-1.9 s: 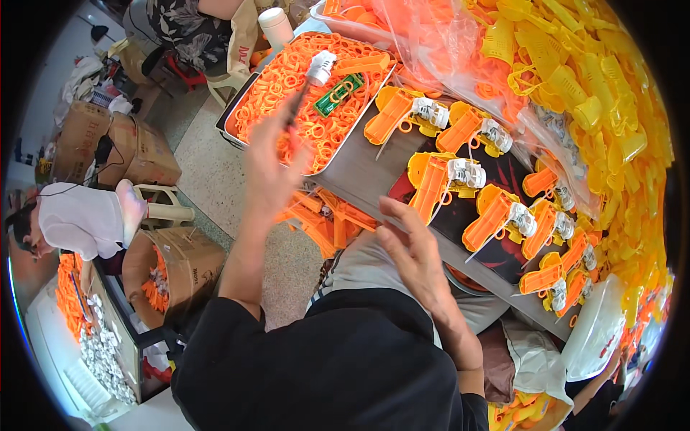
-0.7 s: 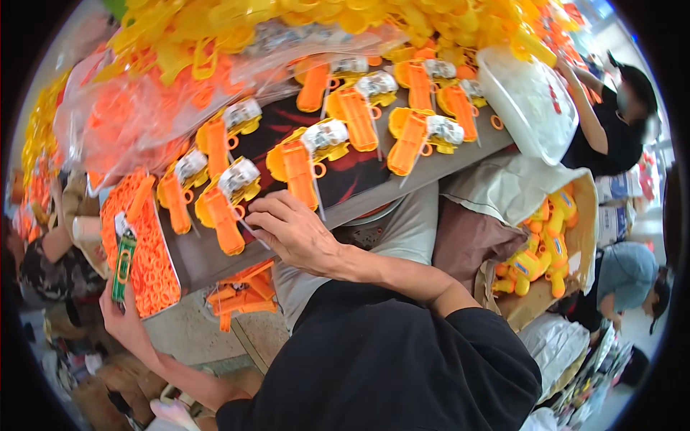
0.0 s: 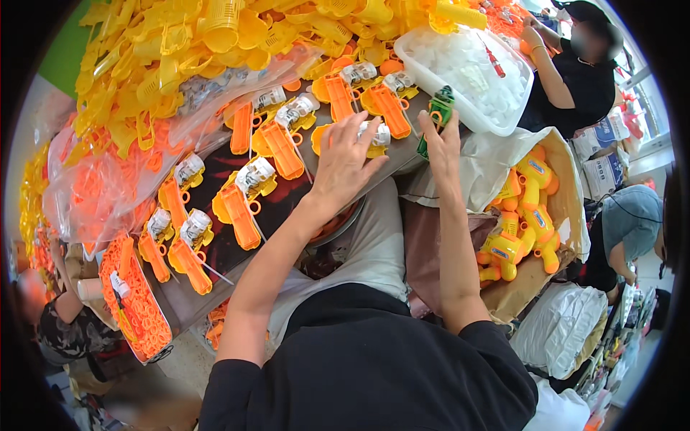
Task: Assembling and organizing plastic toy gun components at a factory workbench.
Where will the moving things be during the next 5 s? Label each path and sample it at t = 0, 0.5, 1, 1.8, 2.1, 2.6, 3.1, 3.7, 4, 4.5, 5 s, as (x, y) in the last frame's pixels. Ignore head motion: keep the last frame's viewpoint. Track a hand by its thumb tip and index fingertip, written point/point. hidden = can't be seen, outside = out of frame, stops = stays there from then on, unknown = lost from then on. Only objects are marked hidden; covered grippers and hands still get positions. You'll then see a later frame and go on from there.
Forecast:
green battery tester: (437, 121) (435, 100) (386, 64) (371, 62) (373, 63) (384, 65) (380, 65) (372, 38) (358, 35) (339, 45) (331, 48)
left hand: (379, 159)/(376, 124) (374, 136)/(355, 113) (392, 121)/(363, 105) (386, 117)/(361, 105) (385, 118)/(363, 107) (387, 121)/(370, 113) (385, 122)/(371, 115) (341, 98)/(321, 86) stops
right hand: (420, 114)/(429, 114) (422, 94)/(423, 89) (372, 65)/(376, 63) (357, 67)/(359, 62) (358, 70)/(366, 62) (376, 71)/(382, 58) (372, 71)/(380, 57) (359, 42)/(365, 32) (348, 39)/(355, 30) (329, 51)/(334, 37) (321, 56)/(327, 39)

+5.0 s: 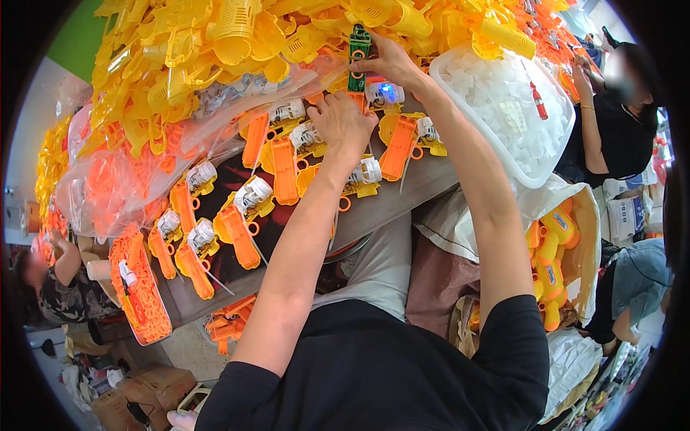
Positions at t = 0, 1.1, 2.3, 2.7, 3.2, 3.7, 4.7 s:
green battery tester: (358, 58) (293, 87) (323, 132) (292, 97) (282, 103) (304, 87) (259, 84)
orange and yellow toy gun assembly: (347, 185) (347, 185) (329, 188) (325, 200) stops
left hand: (366, 116)/(340, 103) (296, 178)/(271, 157) (335, 204)/(313, 190) (299, 164)/(269, 154) (302, 167)/(277, 156) (284, 154)/(260, 141) (268, 133)/(247, 128)
right hand: (345, 68)/(355, 48) (282, 97)/(292, 81) (314, 145)/(321, 121) (281, 107)/(289, 85) (273, 115)/(280, 95) (290, 98)/(300, 79) (245, 95)/(256, 66)

